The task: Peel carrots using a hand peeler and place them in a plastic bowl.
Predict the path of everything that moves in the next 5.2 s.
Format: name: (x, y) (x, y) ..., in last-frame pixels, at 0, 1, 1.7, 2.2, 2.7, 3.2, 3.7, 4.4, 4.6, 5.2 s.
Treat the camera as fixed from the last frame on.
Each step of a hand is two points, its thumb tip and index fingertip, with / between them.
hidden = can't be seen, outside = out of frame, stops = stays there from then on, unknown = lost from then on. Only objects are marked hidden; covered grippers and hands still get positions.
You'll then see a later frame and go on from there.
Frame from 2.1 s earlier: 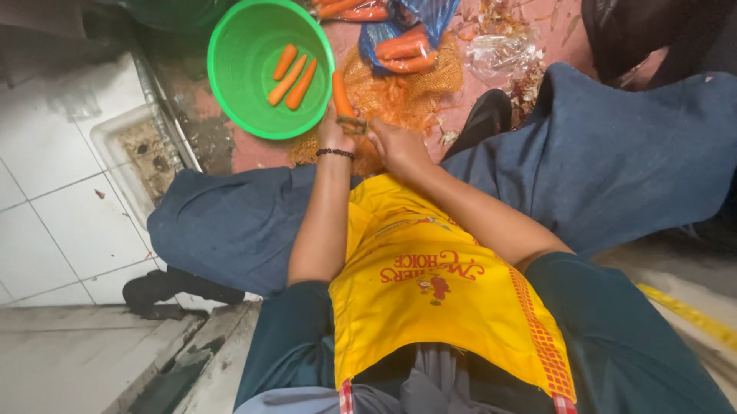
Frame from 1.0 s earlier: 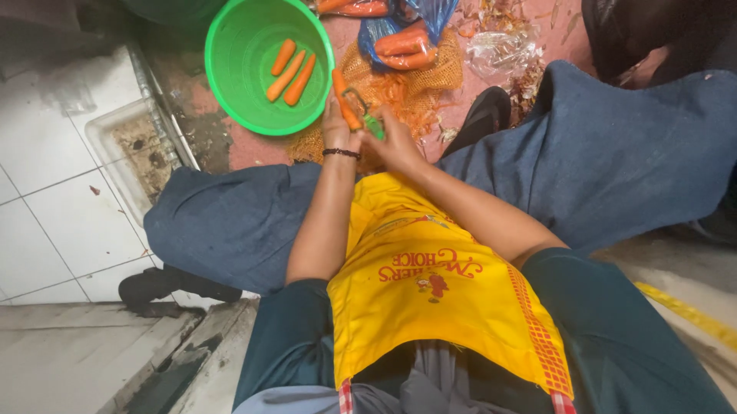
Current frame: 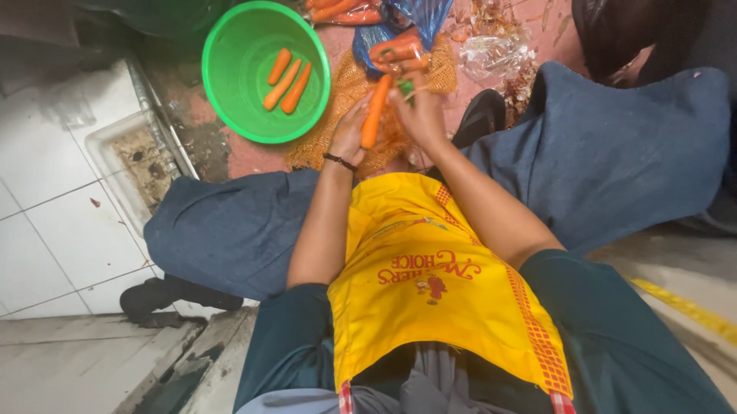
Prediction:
long orange carrot: (375, 110) (363, 109) (349, 102) (347, 100) (369, 118) (355, 103) (365, 109) (373, 110) (347, 102) (343, 96)
green-handled peeler: (403, 80) (379, 99) (361, 123) (364, 120) (408, 72) (367, 107) (374, 108) (420, 67) (362, 122) (356, 129)
left hand: (370, 104)/(379, 89) (345, 102)/(356, 93) (338, 97)/(345, 84) (335, 97)/(350, 94) (358, 112)/(370, 97) (339, 100)/(347, 88) (358, 109)/(359, 89) (354, 101)/(372, 93) (333, 97)/(349, 96) (334, 98)/(345, 92)
right hand: (395, 92)/(403, 83) (381, 108)/(386, 103) (369, 129)/(376, 124) (375, 126)/(380, 117) (402, 86)/(407, 77) (375, 119)/(376, 109) (384, 120)/(386, 108) (413, 81)/(415, 73) (374, 130)/(377, 121) (368, 138)/(366, 127)

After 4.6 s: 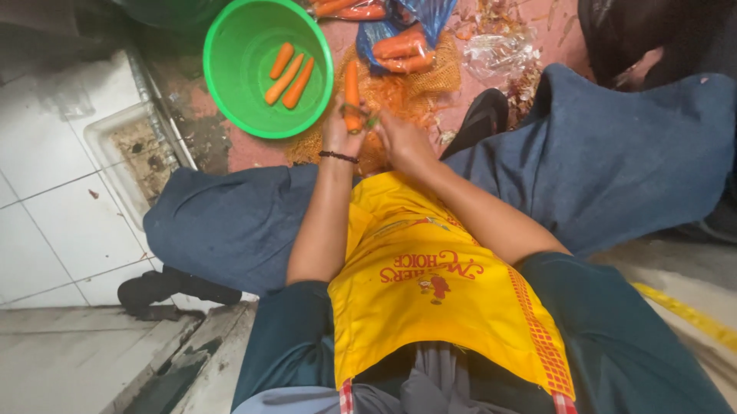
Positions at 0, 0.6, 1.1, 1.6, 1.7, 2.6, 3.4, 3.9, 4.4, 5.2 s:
long orange carrot: (352, 97) (349, 90) (353, 92) (346, 97) (347, 97) (350, 100) (366, 103) (351, 97) (362, 103) (357, 98)
green-handled peeler: (367, 117) (362, 124) (367, 128) (362, 130) (364, 130) (367, 118) (379, 97) (367, 131) (391, 88) (380, 102)
left hand: (339, 91)/(355, 90) (339, 92)/(351, 86) (345, 93)/(356, 85) (338, 93)/(346, 82) (338, 93)/(344, 80) (343, 97)/(349, 81) (353, 99)/(361, 79) (338, 95)/(347, 84) (357, 102)/(366, 87) (343, 94)/(347, 76)
right hand: (380, 125)/(382, 117) (373, 133)/(372, 122) (378, 135)/(379, 125) (375, 136)/(379, 128) (373, 137)/(376, 127) (383, 124)/(386, 119) (383, 112)/(391, 106) (372, 140)/(377, 131) (399, 106)/(402, 98) (385, 118)/(391, 113)

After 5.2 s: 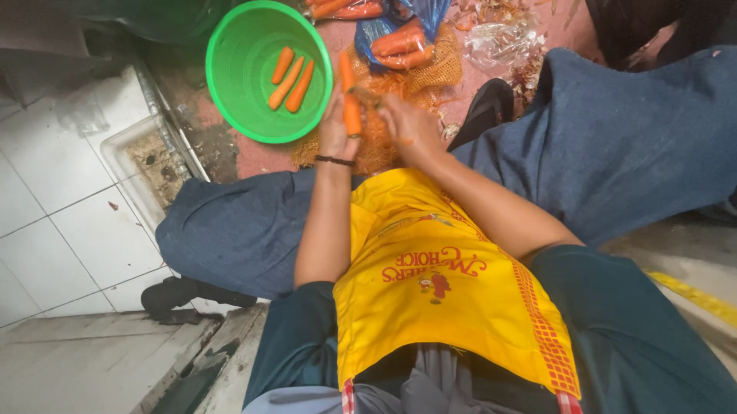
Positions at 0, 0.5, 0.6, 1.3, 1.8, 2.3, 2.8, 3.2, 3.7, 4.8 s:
long orange carrot: (350, 95) (373, 106) (350, 97) (337, 93) (339, 98) (341, 96) (345, 99) (351, 95) (350, 97) (339, 101)
green-handled peeler: (372, 99) (411, 58) (377, 95) (354, 131) (359, 119) (354, 137) (366, 108) (391, 74) (389, 75) (364, 112)
left hand: (336, 93)/(339, 74) (361, 105)/(370, 86) (346, 95)/(353, 77) (324, 92)/(335, 76) (332, 93)/(343, 81) (332, 94)/(343, 80) (340, 97)/(346, 79) (341, 96)/(354, 81) (338, 93)/(358, 91) (329, 94)/(345, 89)
right hand: (378, 115)/(383, 109) (406, 77)/(409, 72) (389, 103)/(393, 98) (367, 134)/(368, 123) (375, 121)/(379, 115) (371, 135)/(371, 126) (383, 108)/(385, 101) (397, 90)/(396, 79) (392, 91)/(397, 84) (379, 119)/(379, 106)

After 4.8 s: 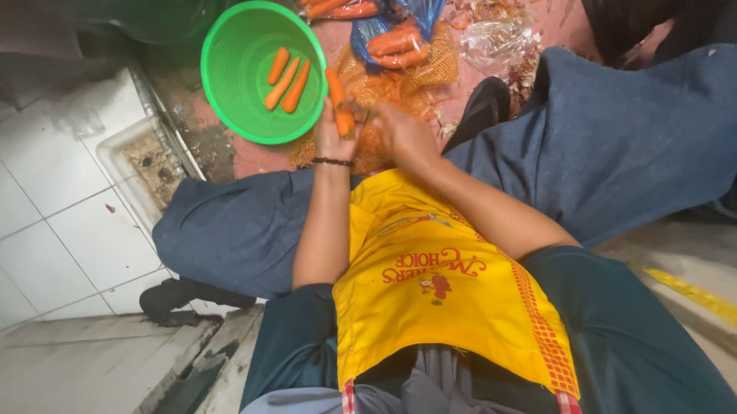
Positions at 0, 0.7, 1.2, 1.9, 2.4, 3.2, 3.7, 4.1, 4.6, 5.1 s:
long orange carrot: (340, 102) (353, 102) (372, 108) (351, 99) (332, 97) (338, 93) (358, 97) (379, 96) (359, 99) (368, 97)
green-handled peeler: (365, 113) (368, 102) (410, 55) (389, 78) (386, 83) (382, 87) (385, 77) (405, 56) (399, 63) (396, 66)
left hand: (329, 95)/(346, 91) (340, 97)/(348, 92) (358, 106)/(374, 98) (344, 89)/(354, 79) (353, 94)/(341, 88) (356, 95)/(344, 84) (379, 96)/(357, 84) (401, 109)/(371, 81) (376, 100)/(366, 95) (390, 101)/(378, 99)
right hand: (380, 120)/(380, 107) (374, 123)/(374, 113) (409, 74)/(411, 60) (385, 102)/(391, 75) (388, 103)/(388, 77) (388, 106)/(387, 81) (392, 104)/(372, 72) (407, 96)/(409, 40) (406, 86)/(406, 59) (400, 88)/(405, 75)

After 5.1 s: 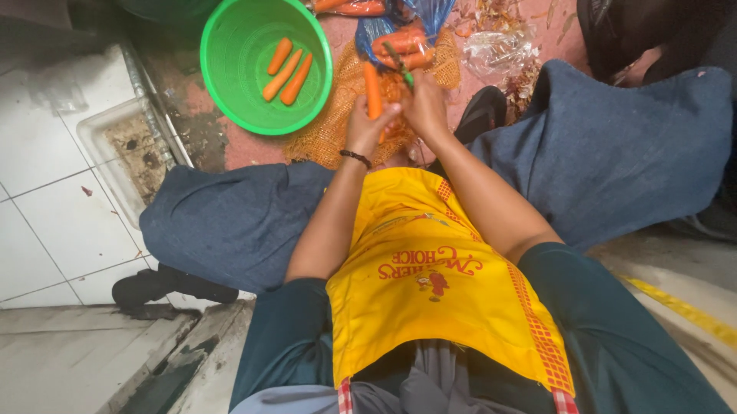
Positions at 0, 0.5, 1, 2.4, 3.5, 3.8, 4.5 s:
long orange carrot: (374, 99) (370, 100) (363, 102) (343, 97) (360, 101) (350, 95) (348, 99)
green-handled peeler: (404, 71) (408, 72) (418, 68) (363, 118) (375, 100) (384, 98) (366, 127)
left hand: (396, 105)/(384, 102) (359, 89)/(379, 95) (349, 88)/(373, 92) (329, 84)/(350, 78) (350, 94)/(362, 88) (343, 88)/(360, 92) (339, 92)/(351, 86)
right hand: (407, 94)/(412, 82) (393, 97)/(397, 86) (404, 89)/(410, 77) (377, 125)/(378, 117) (385, 109)/(388, 102) (397, 104)/(397, 93) (385, 125)/(386, 113)

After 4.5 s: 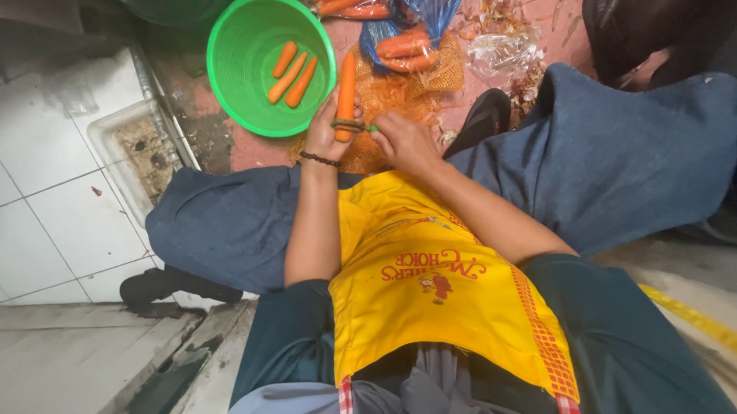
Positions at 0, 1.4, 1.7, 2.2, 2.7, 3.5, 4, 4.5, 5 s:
long orange carrot: (346, 98) (292, 77) (294, 66) stops
green-handled peeler: (363, 128) (432, 34) (419, 35) (399, 22) outside outside (390, 53) (411, 50) (360, 97)
clear knotted bag of carrots: (352, 8) (352, 8) (352, 8) (352, 8) outside outside (355, 70) (384, 98) (368, 123)
blue plastic bag: (413, 22) (419, 1) outside outside outside stops
left hand: (336, 92)/(348, 85) (328, 96)/(289, 80) (362, 107)/(350, 90) (367, 106)/(358, 92) (373, 101)/(364, 89) (374, 105)/(365, 92) (363, 102)/(345, 85) (378, 120)/(368, 103) (373, 112)/(347, 97)
right hand: (382, 126)/(383, 114) (414, 52)/(435, 33) (420, 50)/(430, 46) (411, 35)/(411, 19) outside outside (368, 91)/(381, 54) (399, 60)/(415, 57) (376, 103)/(377, 92)

